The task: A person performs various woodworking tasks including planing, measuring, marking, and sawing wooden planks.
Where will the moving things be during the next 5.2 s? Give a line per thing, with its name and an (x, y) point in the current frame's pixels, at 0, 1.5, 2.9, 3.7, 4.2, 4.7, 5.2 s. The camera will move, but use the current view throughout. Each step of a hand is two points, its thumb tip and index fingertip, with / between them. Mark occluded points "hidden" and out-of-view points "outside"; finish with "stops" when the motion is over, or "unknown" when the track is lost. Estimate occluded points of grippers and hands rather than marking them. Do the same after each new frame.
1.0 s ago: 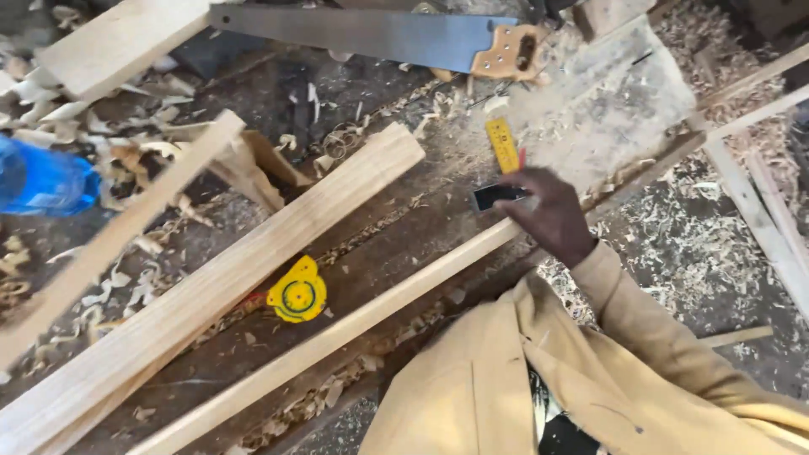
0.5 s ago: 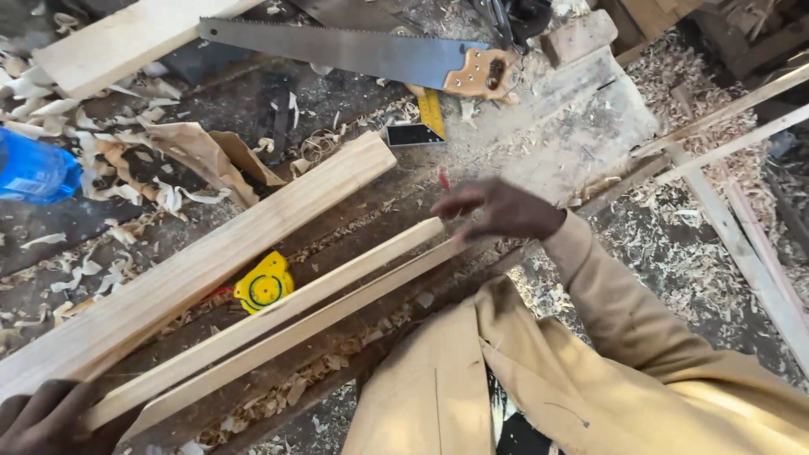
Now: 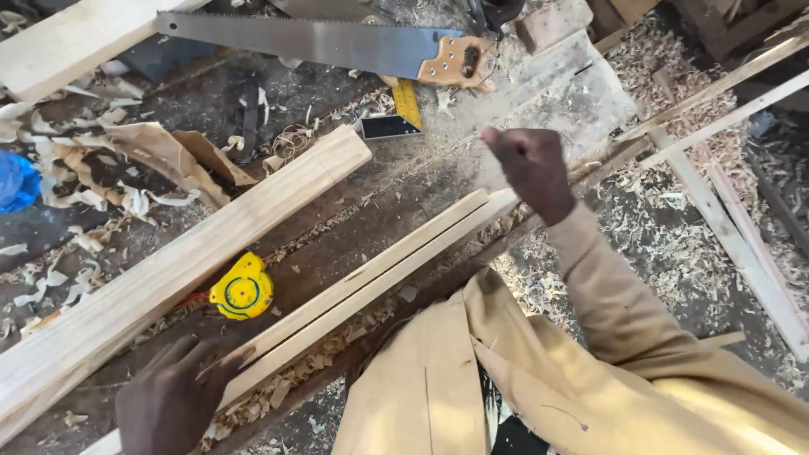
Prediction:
narrow wooden strip: (293, 324) (202, 371) (326, 294) (405, 242) (404, 243) (406, 241) (382, 250)
narrow wooden strip: (316, 330) (316, 330) (354, 284) (473, 207) (468, 207) (472, 206) (441, 213)
red pencil: hidden hidden (533, 156) (557, 154) (563, 151) (551, 146) (547, 91)
wide pale wooden plank: (164, 268) (146, 268) (267, 192) stops
left hand: (245, 356)/(228, 348) (253, 234)/(224, 197) (460, 232)/(444, 198) (537, 183)/(501, 164) (508, 174)/(501, 163) (535, 177)/(499, 168) (509, 168)/(495, 166)
right hand: (491, 134)/(516, 170) (360, 137)/(389, 156) (514, 185)/(510, 163) (536, 177)/(552, 150) (555, 165)/(552, 154) (536, 178)/(549, 143) (561, 96)/(540, 117)

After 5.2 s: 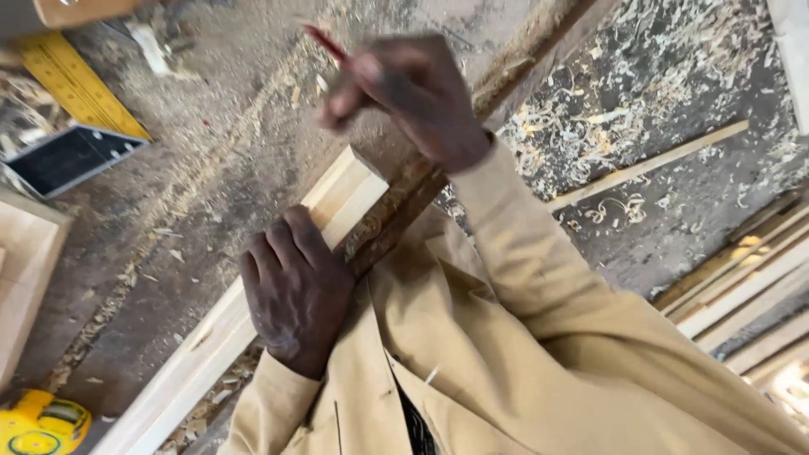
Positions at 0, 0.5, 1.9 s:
red pencil: (329, 47) (253, 75) (275, 49)
left hand: (310, 224)/(291, 212) (290, 227)/(283, 213) (298, 228)/(288, 206)
right hand: (356, 68)/(340, 108) (298, 75)/(290, 129) (344, 45)/(294, 114)

